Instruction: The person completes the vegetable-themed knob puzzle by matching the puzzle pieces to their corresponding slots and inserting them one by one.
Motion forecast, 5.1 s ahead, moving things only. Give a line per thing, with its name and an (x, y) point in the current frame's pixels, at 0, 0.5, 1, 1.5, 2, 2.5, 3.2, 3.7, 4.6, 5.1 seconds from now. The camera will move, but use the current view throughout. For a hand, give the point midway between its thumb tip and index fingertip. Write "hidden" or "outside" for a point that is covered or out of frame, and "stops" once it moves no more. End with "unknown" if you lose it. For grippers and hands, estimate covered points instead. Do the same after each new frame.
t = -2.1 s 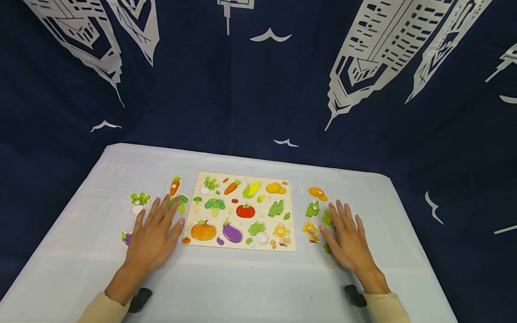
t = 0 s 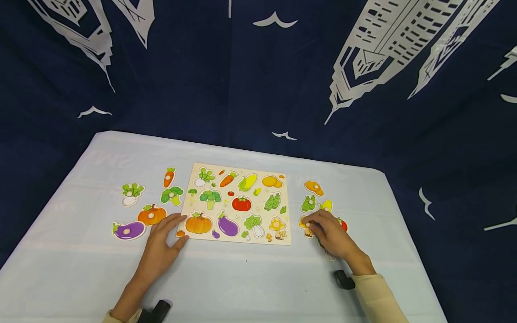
yellow mushroom puzzle piece: (307, 225) (307, 226) (308, 227) (306, 226) (301, 225) (294, 225) (281, 227) (278, 228) stops
right hand: (312, 225) (311, 227) (311, 227) (311, 226) (306, 227) (299, 226) (287, 227) (282, 228) (280, 228) (287, 226)

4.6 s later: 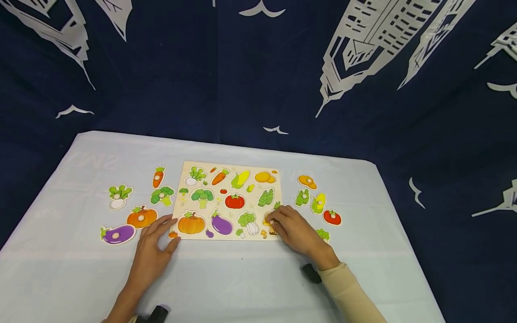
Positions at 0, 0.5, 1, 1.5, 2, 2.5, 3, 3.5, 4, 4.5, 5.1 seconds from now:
right hand: (275, 224) (282, 222) (298, 226) (306, 234) (312, 235) (319, 235) (323, 240) (326, 243) stops

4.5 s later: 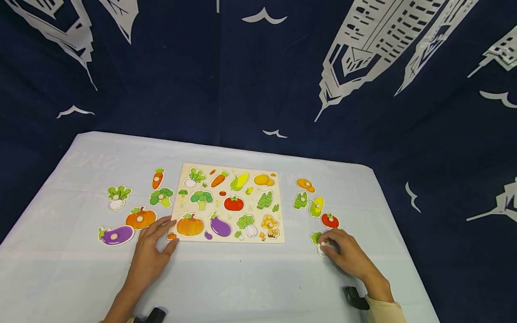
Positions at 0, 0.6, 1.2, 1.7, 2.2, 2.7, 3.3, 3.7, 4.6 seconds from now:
green and white cabbage puzzle piece: (321, 241) (319, 239) (314, 232) (306, 227) (294, 223) (283, 218) (265, 221) (258, 221) (247, 225)
right hand: (326, 246) (325, 244) (319, 235) (312, 230) (300, 226) (289, 222) (271, 223) (264, 223) (252, 228)

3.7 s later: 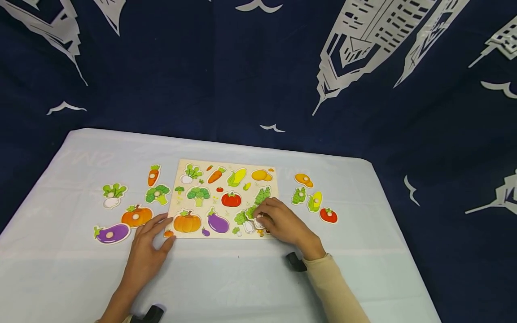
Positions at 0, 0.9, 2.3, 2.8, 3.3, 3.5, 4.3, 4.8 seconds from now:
green and white cabbage puzzle piece: (255, 217) (245, 221) stops
right hand: (262, 219) (249, 224) (262, 215) (279, 208) (297, 201) (301, 200) (305, 197) (305, 197)

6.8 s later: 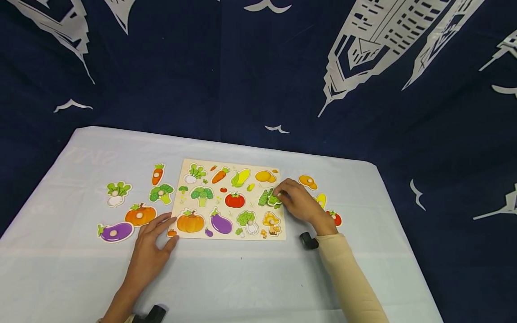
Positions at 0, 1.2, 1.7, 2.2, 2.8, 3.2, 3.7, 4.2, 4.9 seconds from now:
right hand: (282, 196) (270, 197) (271, 198) (271, 196) (282, 195) (293, 192) (307, 184) (314, 181) (314, 182)

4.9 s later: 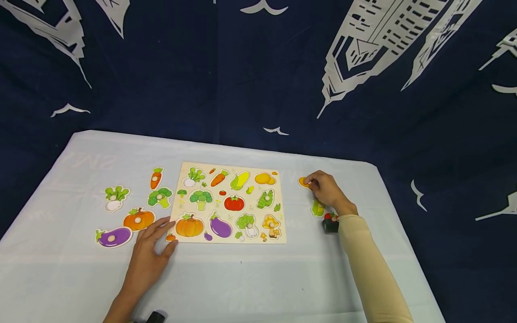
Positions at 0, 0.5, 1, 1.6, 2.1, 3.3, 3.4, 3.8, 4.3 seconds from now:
orange-brown potato puzzle piece: (307, 183) (305, 182) (300, 181) (290, 181) (277, 179) (263, 179) stops
right hand: (314, 184) (313, 183) (307, 182) (296, 183) (283, 180) (269, 179) (269, 179) (268, 180) (272, 176)

